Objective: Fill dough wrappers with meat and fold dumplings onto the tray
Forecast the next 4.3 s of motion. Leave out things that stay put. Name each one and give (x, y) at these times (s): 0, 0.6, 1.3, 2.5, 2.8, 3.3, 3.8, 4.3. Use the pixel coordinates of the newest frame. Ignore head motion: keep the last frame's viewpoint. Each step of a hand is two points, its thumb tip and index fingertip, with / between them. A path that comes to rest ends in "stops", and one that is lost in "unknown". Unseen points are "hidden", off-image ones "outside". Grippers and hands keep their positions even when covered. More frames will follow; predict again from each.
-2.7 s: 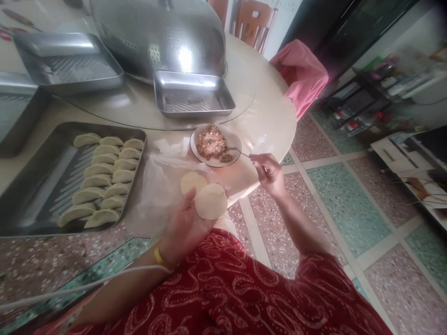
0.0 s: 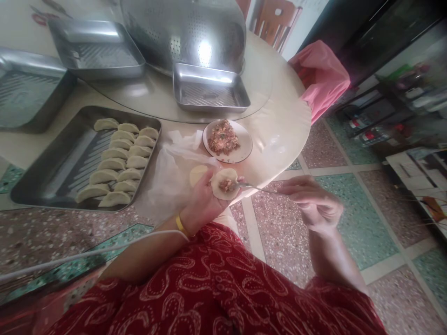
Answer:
metal spoon: (256, 188) (253, 197) (267, 175) (249, 150) (247, 154) (249, 156) (252, 155) (254, 143)
round dough wrapper: (226, 184) (231, 196) (226, 189) (222, 187) stops
left hand: (214, 170)/(235, 171) (225, 175)/(245, 185) (217, 172)/(238, 176) (212, 172)/(230, 177) stops
right hand: (296, 204)/(290, 200) (289, 212)/(280, 206) (296, 179)/(294, 177) (256, 155)/(250, 154) (255, 156)/(248, 156) (265, 164)/(251, 166) (271, 163)/(261, 163) (267, 144)/(263, 145)

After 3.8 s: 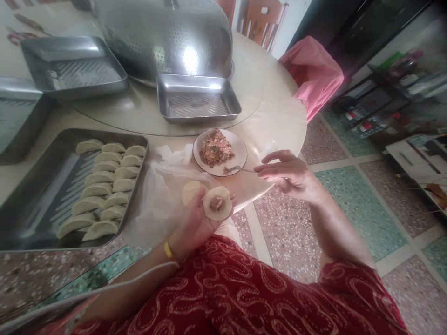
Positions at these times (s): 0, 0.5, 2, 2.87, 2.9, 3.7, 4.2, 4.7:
metal spoon: (247, 170) (248, 156) (250, 199) (252, 197) (251, 198) (245, 209) stops
left hand: (207, 188)/(226, 189) (206, 189)/(226, 191) (204, 183)/(227, 182) (204, 190)/(229, 187) (204, 190)/(229, 187) (200, 188)/(225, 187) stops
right hand: (268, 176)/(257, 180) (262, 156)/(258, 156) (294, 210)/(283, 207) (279, 189)/(268, 193) (279, 190)/(269, 193) (279, 213)/(274, 215) (275, 216)/(265, 219) (279, 221)/(270, 221)

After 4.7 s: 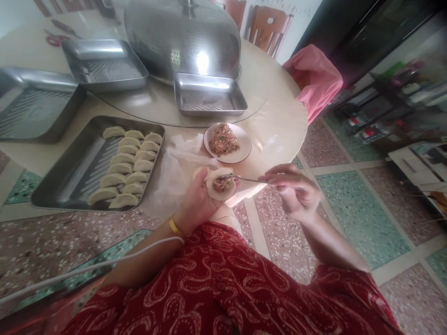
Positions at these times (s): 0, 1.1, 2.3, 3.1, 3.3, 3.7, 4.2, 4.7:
metal spoon: (250, 180) (251, 187) (230, 168) (238, 180) (244, 180) (254, 150) (247, 159) (243, 155)
round dough wrapper: (221, 184) (219, 185) (216, 177) (218, 181) (219, 184) (216, 183) (226, 183) (233, 182)
left hand: (207, 170)/(229, 169) (207, 168)/(229, 170) (201, 166)/(218, 161) (204, 163)/(229, 164) (207, 165)/(230, 168) (207, 168)/(225, 166) (216, 167)/(235, 168) (222, 165)/(240, 169)
right hand: (278, 187)/(271, 183) (287, 191)/(279, 188) (241, 156)/(237, 163) (272, 181)/(262, 180) (276, 177)/(267, 178) (278, 143)/(272, 146) (270, 161)/(265, 156) (279, 142)/(270, 142)

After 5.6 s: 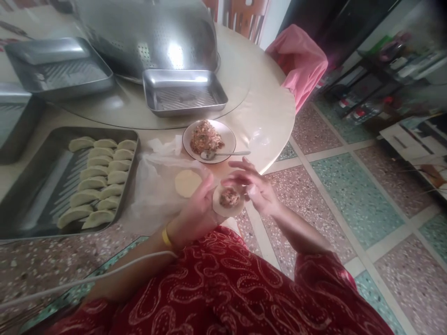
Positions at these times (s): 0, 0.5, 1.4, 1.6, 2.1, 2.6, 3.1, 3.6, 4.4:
round dough wrapper: (228, 197) (223, 197) (217, 192) (218, 192) (217, 191) (212, 177) (216, 174) (204, 173) (207, 174)
left hand: (215, 173)/(245, 177) (208, 171)/(240, 176) (195, 168)/(233, 173) (195, 167)/(234, 172) (193, 166)/(232, 172) (186, 160)/(221, 162) (190, 156)/(225, 154) (180, 158)/(215, 151) (176, 153)/(216, 149)
right hand: (251, 188)/(227, 178) (253, 188)/(231, 176) (253, 200)/(231, 186) (251, 204)/(231, 189) (247, 208)/(232, 191) (268, 138)/(258, 133) (262, 169)/(238, 155) (203, 213)/(188, 186) unknown

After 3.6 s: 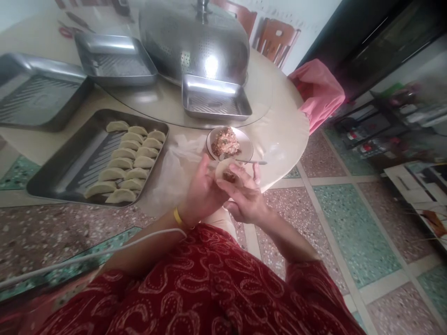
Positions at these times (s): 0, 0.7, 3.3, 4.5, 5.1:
round dough wrapper: (227, 172) (230, 174) (234, 189) (234, 197) (237, 193)

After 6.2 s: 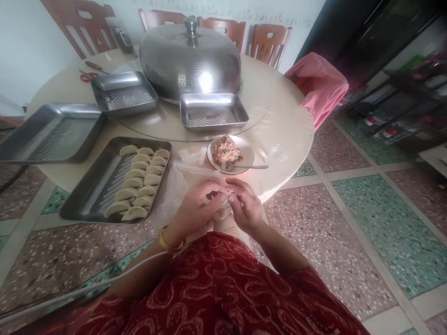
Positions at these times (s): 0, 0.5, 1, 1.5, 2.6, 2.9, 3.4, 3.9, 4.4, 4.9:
round dough wrapper: (225, 199) (221, 200) (220, 202) (215, 203) (211, 202) (212, 202) (214, 203) (211, 200) (204, 195) (215, 193)
left hand: (224, 195)/(226, 195) (216, 192)/(216, 194) (214, 194)/(215, 196) (210, 193)/(213, 193) (212, 203)/(209, 199) (208, 200)/(208, 205) (208, 198)/(210, 201) (204, 202)/(203, 206) (208, 191)/(209, 183) (214, 190)/(211, 187)
right hand: (230, 196)/(225, 189) (229, 197)/(224, 193) (227, 200)/(221, 196) (224, 206)/(214, 202) (223, 198)/(216, 193) (220, 198)/(215, 195) (219, 199)/(212, 194) (219, 194)/(213, 191) (212, 193)/(199, 184) (227, 190)/(221, 186)

